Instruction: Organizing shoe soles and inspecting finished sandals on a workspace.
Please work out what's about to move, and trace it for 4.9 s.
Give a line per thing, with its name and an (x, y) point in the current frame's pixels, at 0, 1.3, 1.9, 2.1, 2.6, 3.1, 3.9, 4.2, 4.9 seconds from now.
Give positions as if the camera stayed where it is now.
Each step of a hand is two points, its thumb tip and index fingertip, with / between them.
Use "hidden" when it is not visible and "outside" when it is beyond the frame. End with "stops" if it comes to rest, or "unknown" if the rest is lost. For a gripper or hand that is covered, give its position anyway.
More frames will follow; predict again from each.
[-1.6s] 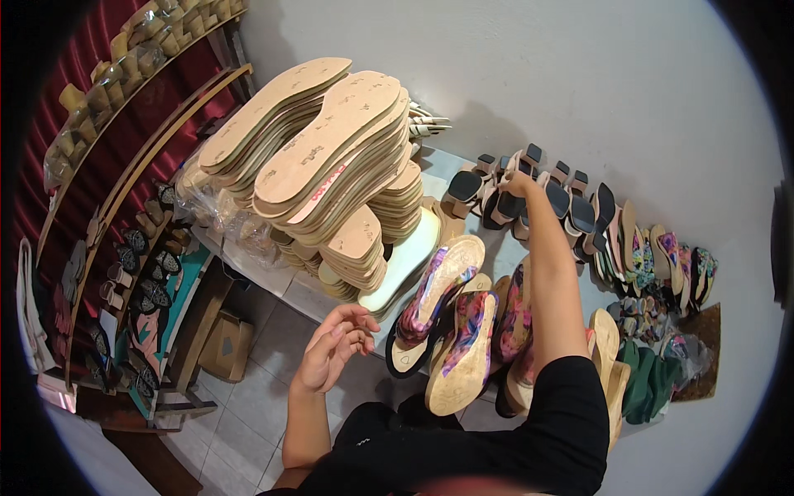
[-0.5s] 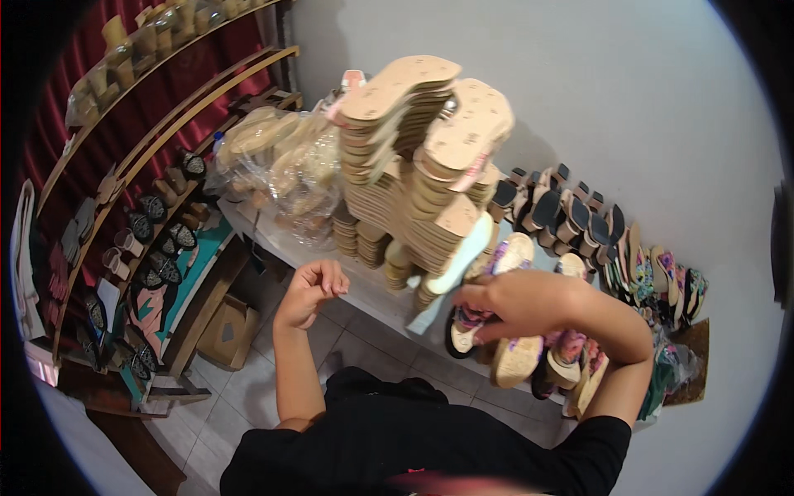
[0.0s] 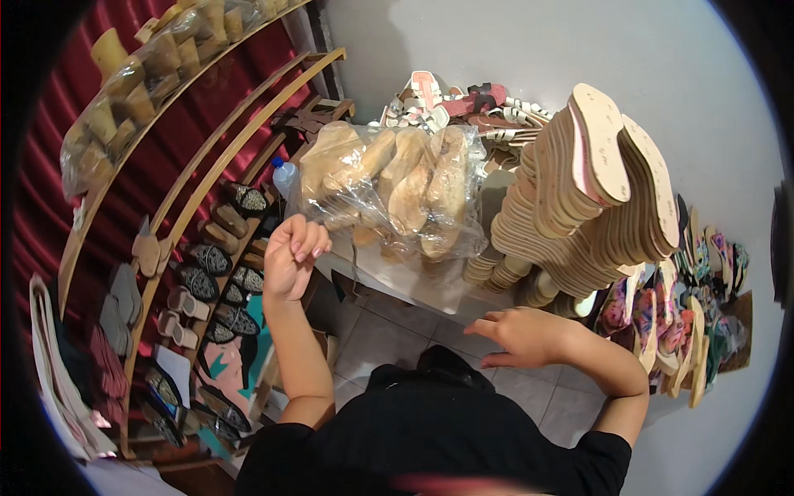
red sandal with dark brown straps: (478, 100) (478, 100) (485, 93) (485, 100) (479, 108) (469, 111) (459, 100) stops
left hand: (314, 241)/(296, 248) (443, 95)/(447, 96) (481, 126)/(486, 92) (474, 130)/(482, 97) (463, 122)/(466, 108) (457, 121)/(464, 111) (450, 113)/(454, 109) (449, 108)/(452, 105) (441, 109)/(446, 107)
right hand: (484, 365)/(473, 329) (506, 82)/(521, 92) (545, 161)/(559, 177) (542, 172)/(558, 183) (536, 171)/(550, 183) (537, 172)/(544, 194) (546, 171)/(548, 188) (545, 171)/(563, 197) (549, 175)/(567, 184)

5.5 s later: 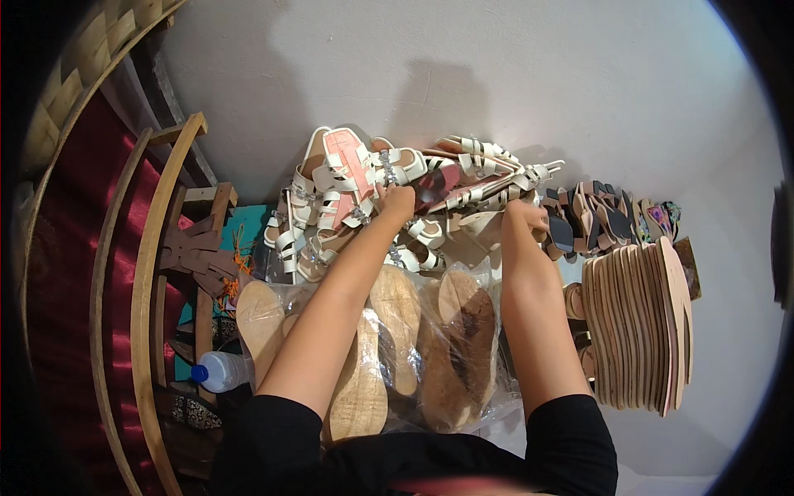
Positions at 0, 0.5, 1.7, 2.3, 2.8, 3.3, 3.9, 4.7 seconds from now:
red sandal with dark brown straps: (437, 185) (424, 162) (395, 144) (403, 157) (382, 151) (406, 123) (711, 244) (709, 411)
bunch of wooden soles with holes: (489, 226) (495, 222) (511, 219) (526, 224) (520, 184) (537, 146) (774, 294) (713, 387)
left hand: (414, 212)/(408, 196) (410, 182)/(406, 172) (393, 162)/(391, 160) (392, 175)/(391, 168) (380, 167)/(378, 161) (414, 134)/(415, 144) (732, 161)/(716, 150) (694, 425)/(704, 406)
right hand: (524, 208)/(536, 210) (527, 200)/(542, 204) (532, 201)/(547, 198) (540, 191)/(557, 177) (519, 159)/(533, 141) (537, 104)/(544, 80) unknown

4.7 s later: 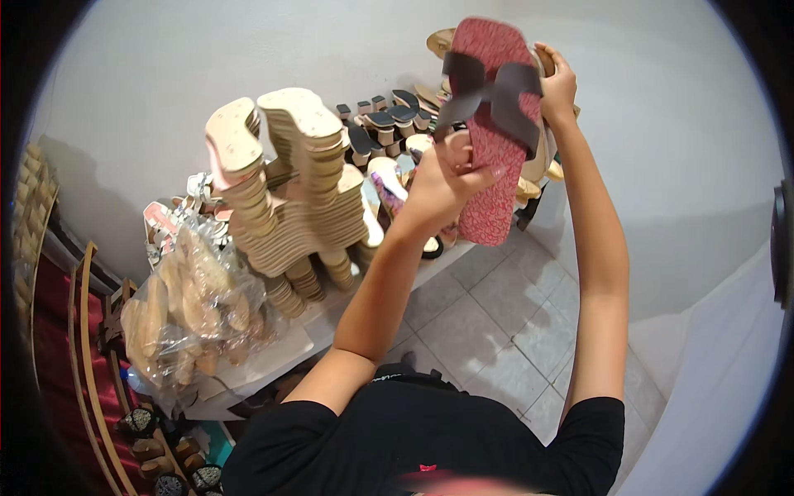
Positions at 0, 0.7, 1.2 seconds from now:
red sandal with dark brown straps: (491, 124) (402, 97) (426, 85)
bunch of wooden soles with holes: (533, 118) (499, 72) (500, 82)
left hand: (499, 166)/(494, 135) (416, 113)/(394, 106) (439, 96)/(412, 92)
right hand: (526, 66)/(536, 44) (505, 50)/(510, 37) (503, 62)/(506, 51)

